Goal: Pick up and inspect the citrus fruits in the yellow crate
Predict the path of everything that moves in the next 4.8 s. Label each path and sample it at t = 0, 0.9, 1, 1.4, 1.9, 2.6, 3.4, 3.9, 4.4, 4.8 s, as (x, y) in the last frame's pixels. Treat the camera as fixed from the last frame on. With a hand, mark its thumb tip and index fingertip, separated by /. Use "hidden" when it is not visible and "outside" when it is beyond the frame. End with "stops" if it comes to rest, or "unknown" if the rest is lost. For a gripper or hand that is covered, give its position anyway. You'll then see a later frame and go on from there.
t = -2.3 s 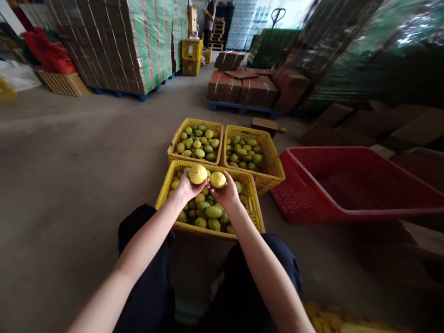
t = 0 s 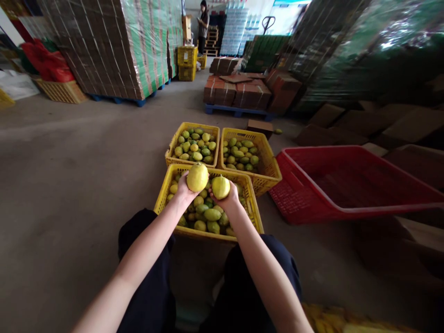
large yellow lemon: (198, 178) (202, 176) (207, 179) (207, 184) (210, 191) (215, 188) (213, 190) (212, 190) (214, 188) (209, 189)
small yellow-green lemon: (221, 187) (220, 178) (220, 177) (214, 175) (207, 173) (197, 182) (195, 182) (195, 181) (198, 182) (197, 178)
left hand: (190, 170)/(198, 165) (197, 168)/(204, 164) (200, 170)/(206, 165) (201, 162)/(210, 165) (202, 161)/(206, 169) (191, 167)/(202, 177) (188, 167)/(202, 177) (189, 166)/(200, 174) (193, 172)/(200, 169) (192, 171)/(198, 167)

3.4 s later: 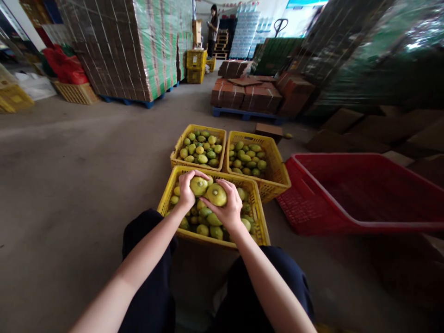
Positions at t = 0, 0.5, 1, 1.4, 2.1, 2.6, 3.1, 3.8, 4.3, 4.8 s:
left hand: (192, 170)/(206, 181) (194, 169)/(204, 178) (197, 175)/(204, 172) (197, 174)/(202, 170) (199, 171)/(205, 164) (200, 171)/(201, 172) (198, 169)/(197, 177) (196, 173)/(200, 175) (192, 172)/(196, 170) (193, 175)/(199, 168)
right hand: (202, 197)/(214, 182) (202, 197)/(212, 181) (222, 180)/(217, 185) (217, 183)/(211, 188) (228, 176)/(219, 178) (233, 183)/(223, 187) (230, 185)/(222, 190) (221, 179)/(219, 182) (226, 180)/(221, 183) (226, 184)/(219, 181)

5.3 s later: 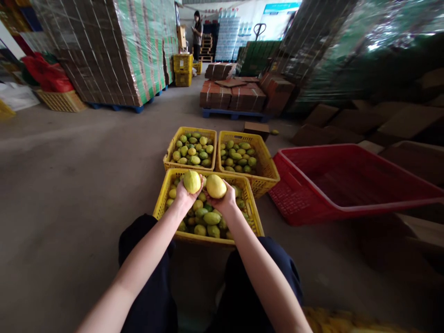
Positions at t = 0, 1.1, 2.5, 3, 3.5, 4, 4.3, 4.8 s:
large yellow lemon: (216, 186) (220, 184) (214, 185) (214, 184) (217, 174) (221, 178) (219, 175) (213, 179)
small yellow-green lemon: (192, 181) (193, 178) (191, 178) (192, 179) (197, 170) (203, 179) (199, 175) (195, 175)
left hand: (186, 175)/(195, 170) (189, 172)/(202, 171) (185, 173)/(192, 169) (185, 174)/(193, 171) (206, 176)/(195, 161) (204, 184)/(207, 175) (205, 185)/(198, 165) (193, 176)/(191, 167)
right hand: (220, 180)/(212, 180) (223, 175)/(219, 175) (220, 178)/(212, 176) (217, 177)/(212, 177) (206, 182)/(221, 166) (212, 184)/(226, 171) (210, 185)/(224, 171) (216, 182)/(217, 175)

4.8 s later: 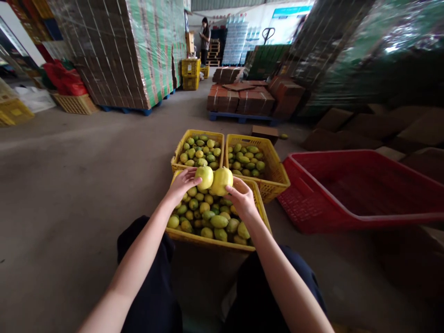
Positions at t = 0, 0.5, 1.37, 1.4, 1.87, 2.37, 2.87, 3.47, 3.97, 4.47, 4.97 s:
large yellow lemon: (222, 181) (224, 183) (222, 189) (222, 189) (224, 193) (223, 193) (226, 190) (230, 185) (227, 182) stops
small yellow-green lemon: (204, 178) (206, 179) (205, 185) (205, 185) (208, 193) (206, 189) (204, 185) (207, 184) (209, 180) (211, 183) (207, 178)
left hand: (203, 178)/(200, 170) (203, 173)/(202, 177) (202, 176)/(204, 179) (202, 176)/(204, 179) (212, 180)/(211, 189) unknown
right hand: (226, 185)/(226, 177) (226, 183)/(223, 181) (221, 182)/(218, 186) (221, 182)/(217, 186) (225, 180)/(218, 184) (225, 179)/(218, 183) (229, 182)/(222, 182) (231, 179)/(231, 180) stops

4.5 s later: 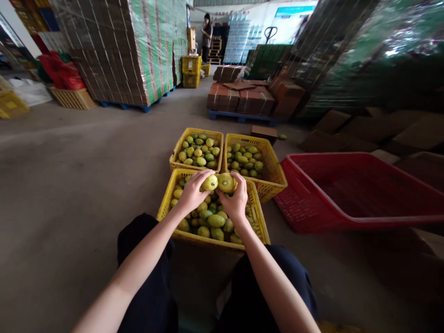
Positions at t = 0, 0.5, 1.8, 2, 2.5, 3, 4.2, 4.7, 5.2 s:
large yellow lemon: (226, 182) (225, 181) (255, 193) (258, 193) (258, 192) (207, 224) hidden hidden hidden
small yellow-green lemon: (210, 182) (205, 177) (217, 246) (207, 266) hidden hidden hidden hidden hidden
oblong green lemon: (216, 221) (216, 221) (216, 221) (216, 221) (216, 221) (216, 221) (216, 221) (216, 221) (197, 211)
left hand: (215, 191)/(216, 175) (206, 172)/(202, 171) (223, 226)/(225, 228) (214, 219)/(218, 224) (187, 175)/(191, 183) (191, 209)/(187, 203) (193, 225)/(192, 226) unknown
right hand: (219, 187)/(230, 175) (228, 180)/(228, 177) (264, 186)/(255, 180) (268, 187)/(258, 181) (266, 185)/(258, 180) (199, 209)/(202, 211) (253, 187)/(256, 183) (259, 183)/(262, 181) (246, 186)/(247, 183)

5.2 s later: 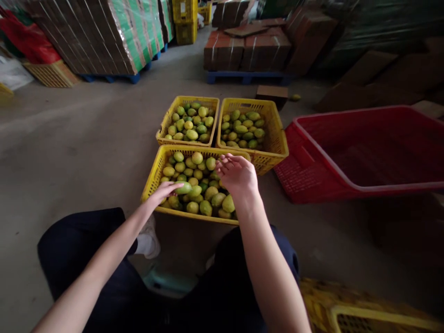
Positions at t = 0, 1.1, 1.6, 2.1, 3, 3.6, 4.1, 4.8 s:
oblong green lemon: (183, 188) (230, 162) (225, 159) (213, 169) (207, 163) (205, 165) (195, 163) (204, 162)
oval yellow lemon: hidden hidden hidden (182, 174) (172, 168) (177, 166) (167, 164) (164, 167)
right hand: (228, 157)/(229, 153) (238, 152)/(233, 153) (227, 146)/(225, 146) (212, 154)/(211, 155) (207, 155)/(208, 155) (205, 150)/(204, 156) (187, 163)/(196, 157) (204, 150)/(195, 158)

